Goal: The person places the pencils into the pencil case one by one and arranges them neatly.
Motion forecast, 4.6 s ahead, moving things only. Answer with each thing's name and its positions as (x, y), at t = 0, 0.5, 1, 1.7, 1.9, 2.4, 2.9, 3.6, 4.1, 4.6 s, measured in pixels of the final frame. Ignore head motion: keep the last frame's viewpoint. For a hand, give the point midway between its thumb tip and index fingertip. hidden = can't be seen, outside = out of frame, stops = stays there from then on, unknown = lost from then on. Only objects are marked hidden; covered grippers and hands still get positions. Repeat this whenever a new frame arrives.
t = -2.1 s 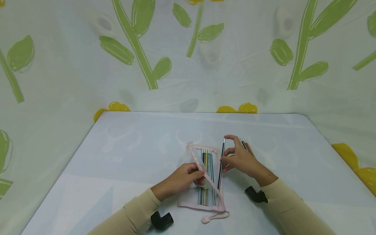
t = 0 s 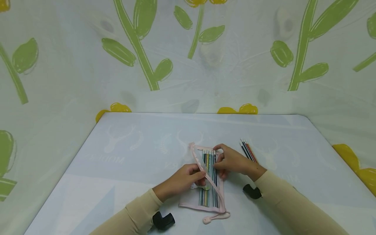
dark green pencil: (248, 158) (248, 158) (248, 158) (248, 158) (248, 158) (248, 158) (253, 165) (253, 165) (249, 165) (248, 164)
right hand: (212, 158) (210, 159) (213, 155) (231, 149) (233, 148) (237, 150) (241, 151) (242, 154) (241, 155) (240, 151)

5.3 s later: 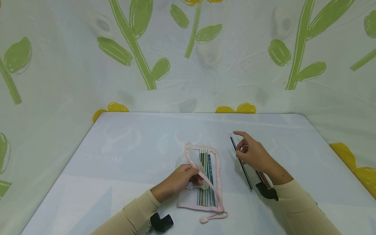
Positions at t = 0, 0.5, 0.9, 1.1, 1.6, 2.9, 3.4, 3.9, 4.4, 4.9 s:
dark green pencil: (241, 163) (237, 162) (231, 160) (229, 162) (225, 162) (218, 168) (217, 170) (215, 174) (213, 175) (213, 176)
right hand: (235, 142) (233, 139) (231, 138) (229, 139) (225, 140) (217, 148) (216, 151) (214, 153) (210, 155) (208, 157)

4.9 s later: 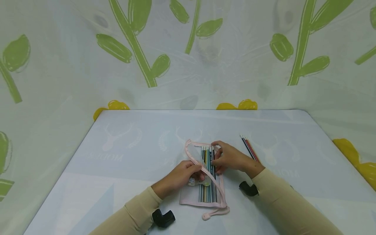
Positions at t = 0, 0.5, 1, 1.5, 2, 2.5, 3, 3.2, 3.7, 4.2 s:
right hand: (209, 154) (209, 156) (209, 156) (210, 153) (212, 154) (220, 151) (226, 147) (229, 145) (235, 143) (239, 142)

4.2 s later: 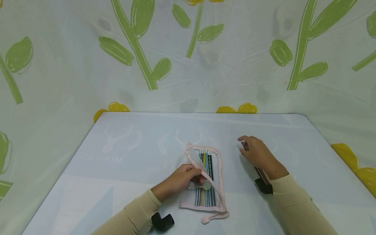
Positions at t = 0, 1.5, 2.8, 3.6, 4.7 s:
dark blue striped pencil: (253, 162) (252, 162) (247, 162) (247, 160) (234, 160)
right hand: (238, 146) (240, 147) (239, 148) (238, 144) (234, 139)

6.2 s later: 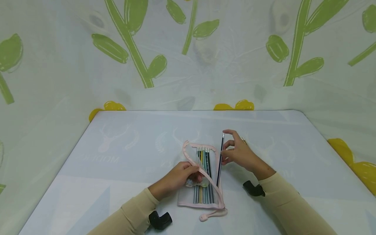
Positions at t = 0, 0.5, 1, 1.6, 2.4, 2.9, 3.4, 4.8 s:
dark blue striped pencil: (220, 162) (218, 166) (217, 169) (215, 172) (214, 174) (213, 175) stops
right hand: (221, 142) (218, 145) (216, 149) (214, 151) (210, 154) (209, 155) (208, 156) (212, 153)

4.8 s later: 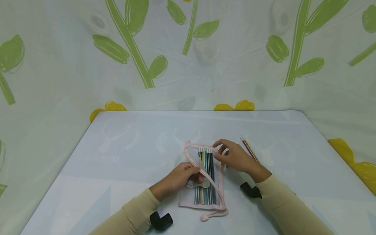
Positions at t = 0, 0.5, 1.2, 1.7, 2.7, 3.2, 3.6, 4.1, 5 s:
right hand: (212, 153) (218, 147) (227, 139) (232, 138) (238, 139) (238, 140) (239, 141) (240, 142) (240, 145)

